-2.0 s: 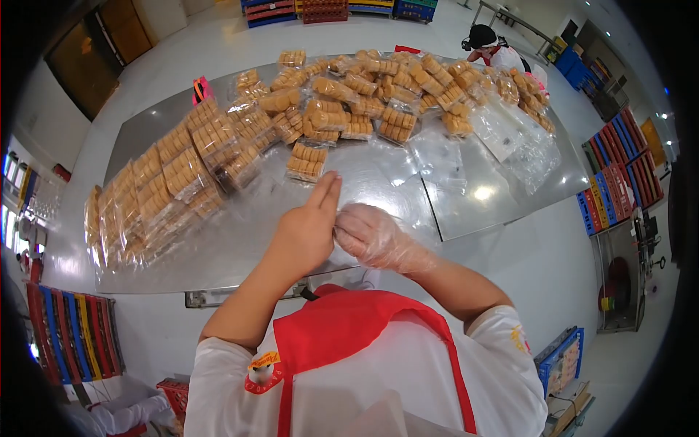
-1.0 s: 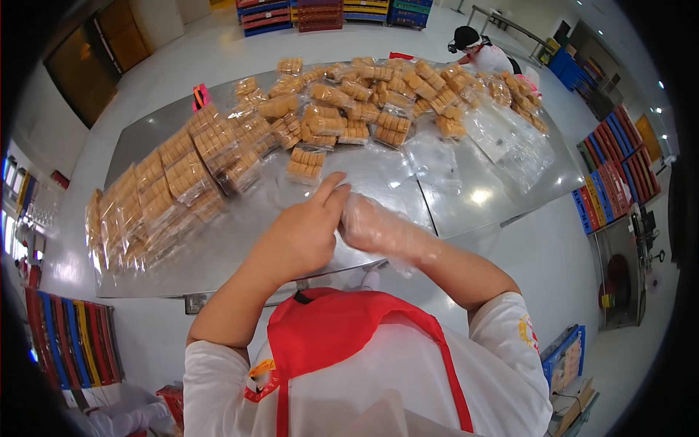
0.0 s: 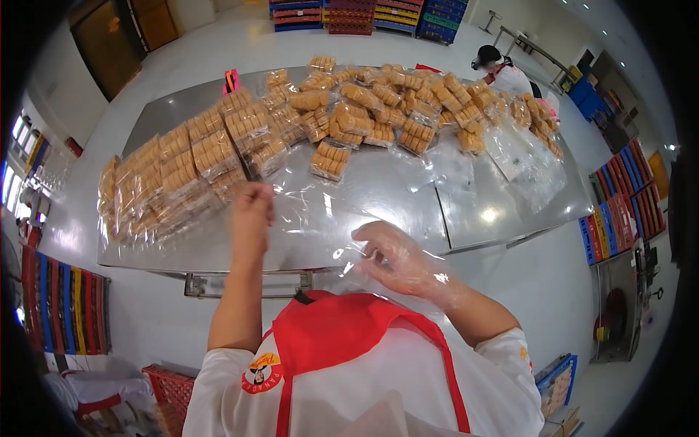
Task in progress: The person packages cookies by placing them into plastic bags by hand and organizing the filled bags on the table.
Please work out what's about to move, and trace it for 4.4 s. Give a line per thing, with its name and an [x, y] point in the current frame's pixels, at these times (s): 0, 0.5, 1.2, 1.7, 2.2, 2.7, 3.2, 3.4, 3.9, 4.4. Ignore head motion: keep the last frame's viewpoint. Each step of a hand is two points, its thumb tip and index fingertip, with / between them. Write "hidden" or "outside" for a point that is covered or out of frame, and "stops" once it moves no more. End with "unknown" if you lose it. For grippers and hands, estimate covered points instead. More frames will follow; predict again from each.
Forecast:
long clear plastic bag: [328, 224] [373, 261] [391, 197] [373, 216] [395, 190] [411, 176] stops
wrapped cookie pack: [416, 135] [416, 135] [416, 135] [417, 134] [448, 149] [407, 232] [400, 245] [401, 246] [402, 244] [408, 236]
left hand: [272, 187]/[274, 195] [312, 223]/[314, 216] [303, 177]/[302, 176] [337, 231]/[322, 231] [366, 206]/[357, 204] [398, 202]/[395, 200] [390, 220]/[387, 217] [393, 218]/[389, 216] [389, 239]/[394, 225] [420, 210]/[422, 208]
right hand: [358, 284]/[351, 232] [332, 271]/[329, 222] [461, 186]/[455, 186] [428, 115]/[430, 118] [466, 126]/[463, 125] [416, 199]/[414, 199] [407, 213]/[404, 216] [403, 217]/[400, 219] [419, 220]/[404, 221] [411, 243]/[415, 188]

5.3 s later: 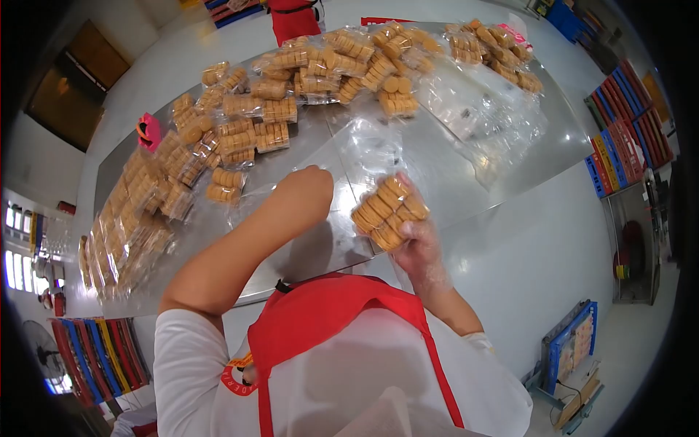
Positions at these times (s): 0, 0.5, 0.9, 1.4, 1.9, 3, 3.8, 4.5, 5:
long clear plastic bag: [295, 186] [205, 201] [182, 154] [179, 157] [215, 162] [291, 203] [286, 210] stops
wrapped cookie pack: [389, 211] [310, 211] [276, 179] [271, 168] [255, 169] [278, 196] [270, 195] [270, 188] [270, 188]
left hand: [315, 196]/[317, 188] [258, 235]/[253, 170] [282, 232]/[285, 184] [269, 210]/[274, 157] [309, 239]/[314, 200] [307, 236]/[323, 235] [310, 246]/[311, 248] [227, 142]/[201, 142] [202, 151]/[189, 148]
right hand: [404, 227]/[396, 174] [301, 241]/[290, 184] [295, 183]/[283, 167] [265, 201]/[270, 160] [253, 174]/[253, 155] [277, 205]/[258, 192] [267, 205]/[251, 193] [380, 250]/[369, 243] [411, 254]/[405, 249]

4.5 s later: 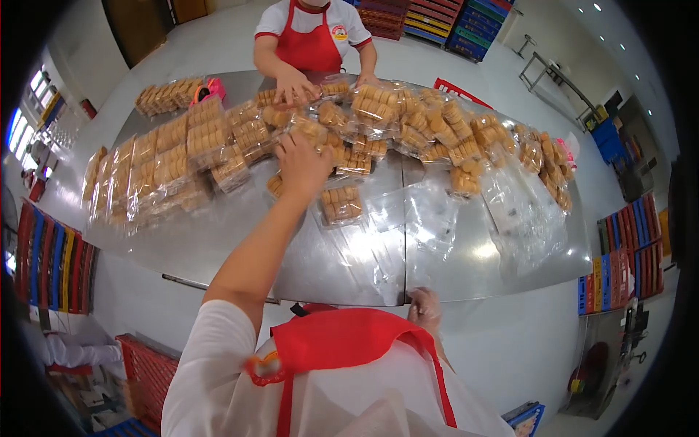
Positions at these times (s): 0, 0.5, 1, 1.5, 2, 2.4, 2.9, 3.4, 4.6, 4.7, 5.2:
long clear plastic bag: [358, 235] [358, 235] [358, 235] [358, 235] [358, 235] [358, 235] [358, 235] [358, 235] [386, 253] [381, 220] [381, 251]
wrapped cookie pack: [342, 203] [342, 203] [342, 203] [342, 203] [342, 203] [342, 203] [342, 203] [342, 203] hidden hidden [354, 231]
wrapped cookie pack: [286, 143] [286, 144] [344, 262] [326, 298] [341, 307] [341, 310] [338, 309] [366, 274] [432, 278] [420, 284] [389, 256]
left hand: [327, 148]/[300, 133] [294, 141]/[280, 131] [326, 270]/[313, 236] [311, 284]/[314, 282] [331, 280]/[323, 286] [326, 280]/[322, 284] [337, 298]/[324, 291] [357, 275]/[353, 270] [397, 254]/[427, 235] [399, 265]/[428, 247] [403, 307]/[426, 273]
right hand: [415, 301]/[410, 293] [439, 313]/[436, 307] [380, 252]/[364, 232] [338, 279]/[334, 275] [347, 280]/[344, 281] [355, 275]/[348, 277] [351, 281]/[340, 290] [404, 282]/[377, 248] [419, 292]/[447, 258] [408, 293]/[435, 262] [403, 269]/[425, 255]

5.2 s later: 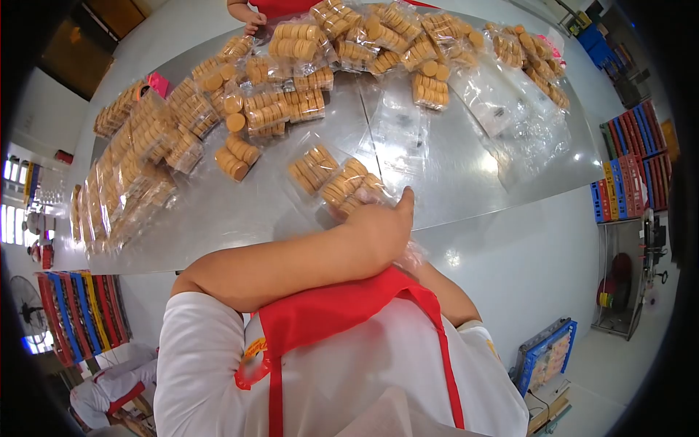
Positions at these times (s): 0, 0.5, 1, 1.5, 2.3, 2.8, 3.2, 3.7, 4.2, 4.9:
long clear plastic bag: [341, 184] [326, 187] [316, 190] [319, 180] [321, 170] stops
wrapped cookie pack: [312, 168] [297, 174] [292, 172] [304, 153] [308, 130] stops
wrapped cookie pack: [349, 187] [325, 187] [313, 186] [315, 168] [317, 144] stops
wrapped cookie pack: [265, 109] [265, 109] [265, 109] [265, 109] [265, 109] [265, 109] [265, 107] [272, 156] [288, 202] [277, 257]
left hand: [381, 242]/[400, 197] [374, 245]/[387, 198] [373, 247]/[386, 201] [343, 213]/[341, 173] [252, 148]/[225, 116] [239, 111]/[212, 106] [265, 119]/[271, 95] [245, 175]/[259, 134] [265, 218]/[266, 183] [255, 230]/[254, 238]
right hand: [364, 199]/[391, 176] [345, 194]/[370, 185] [324, 189]/[325, 179] [327, 192]/[328, 192] [377, 216]/[380, 216] [419, 207]/[418, 213] [426, 211]/[424, 217] [401, 196]/[400, 175] [317, 166]/[307, 169] [271, 220]/[274, 228]

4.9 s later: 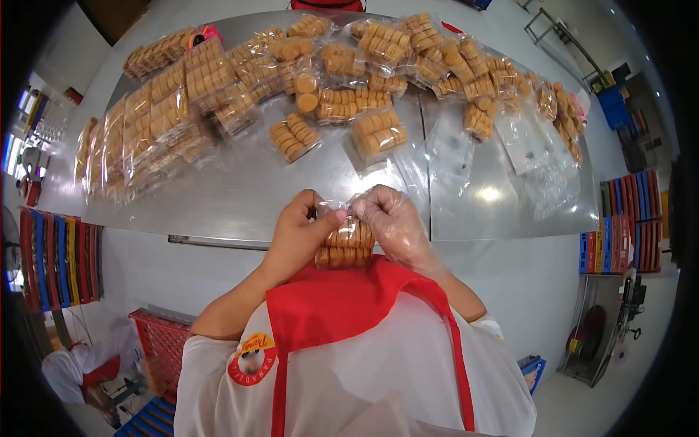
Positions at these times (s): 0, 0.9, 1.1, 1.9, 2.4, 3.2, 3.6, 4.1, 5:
long clear plastic bag: [388, 158] [388, 158] [388, 158] [421, 174] [432, 179] [409, 166] [402, 167] stops
wrapped cookie pack: [377, 128] [377, 128] [377, 128] [377, 128] [383, 148] [402, 122] stops
wrapped cookie pack: [383, 142] [383, 142] [383, 142] [383, 142] [391, 163] [402, 135] stops
wrapped cookie pack: [345, 241] [343, 266] [360, 264] [489, 237] [459, 208] [406, 171] [400, 176] stops
wrapped cookie pack: [337, 105] [337, 105] [337, 105] [337, 105] [337, 105] [337, 105] [337, 105] [339, 103] [349, 188]
left hand: [336, 209]/[329, 217] [325, 257]/[338, 247] [363, 244]/[372, 237] [426, 215]/[445, 197] [456, 228]/[473, 203] [401, 236]/[401, 198] [370, 244]/[370, 218] [357, 123]/[351, 113] [329, 188]/[380, 170]
right hand: [356, 203]/[356, 211] [365, 263]/[357, 248] [357, 281]/[384, 227] [490, 249]/[494, 214] [457, 214]/[447, 194] [390, 177]/[392, 146] [382, 208]/[391, 164] [431, 255]/[425, 244] [458, 233]/[446, 196]

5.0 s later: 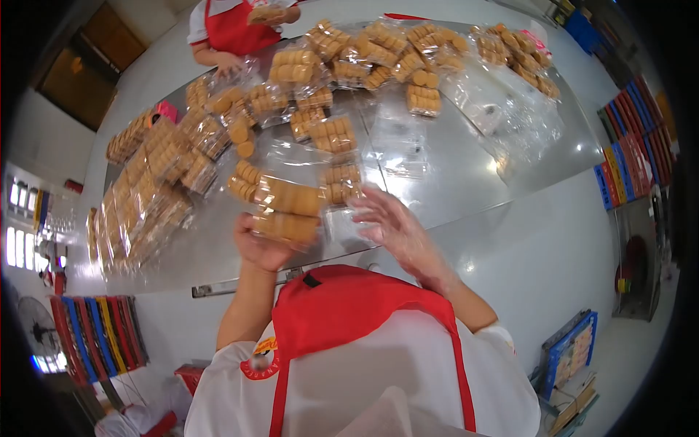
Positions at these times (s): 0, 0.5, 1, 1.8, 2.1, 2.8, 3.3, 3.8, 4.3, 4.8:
long clear plastic bag: [339, 164] [339, 164] [339, 164] [339, 164] [339, 164] [339, 164] [340, 168] [343, 172] [370, 179] [351, 184]
wrapped cookie pack: [333, 134] [333, 134] [333, 134] [333, 134] [333, 134] [333, 134] [334, 137] [331, 136] [339, 151] [317, 162]
wrapped cookie pack: [336, 145] [336, 145] [336, 145] [336, 145] [336, 145] [336, 145] [337, 147] [335, 147] [345, 160] [326, 169]
wrapped cookie pack: [341, 182] [341, 182] [341, 182] [341, 182] [341, 182] [341, 182] [342, 182] [341, 181] [368, 185] [354, 191]
wrapped cookie pack: [287, 212] [325, 255] [337, 264] [333, 267] [334, 272] [337, 272] [396, 247] [363, 251] [396, 199] [384, 195]
left hand: [251, 220]/[297, 189] [290, 239]/[299, 225] [301, 237]/[298, 235] [303, 244]/[309, 240] [303, 260]/[309, 244] [319, 254]/[325, 247] [368, 232]/[372, 221] [350, 232]/[367, 213] [395, 233]/[424, 207] [396, 220]/[398, 198]
right hand: [372, 226]/[365, 191] [322, 216]/[320, 213] [328, 229]/[326, 231] [327, 234]/[324, 238] [331, 247]/[321, 250] [335, 283]/[319, 227] [396, 248]/[391, 223] [370, 243]/[356, 228] [422, 211]/[408, 197] [409, 205]/[399, 199]

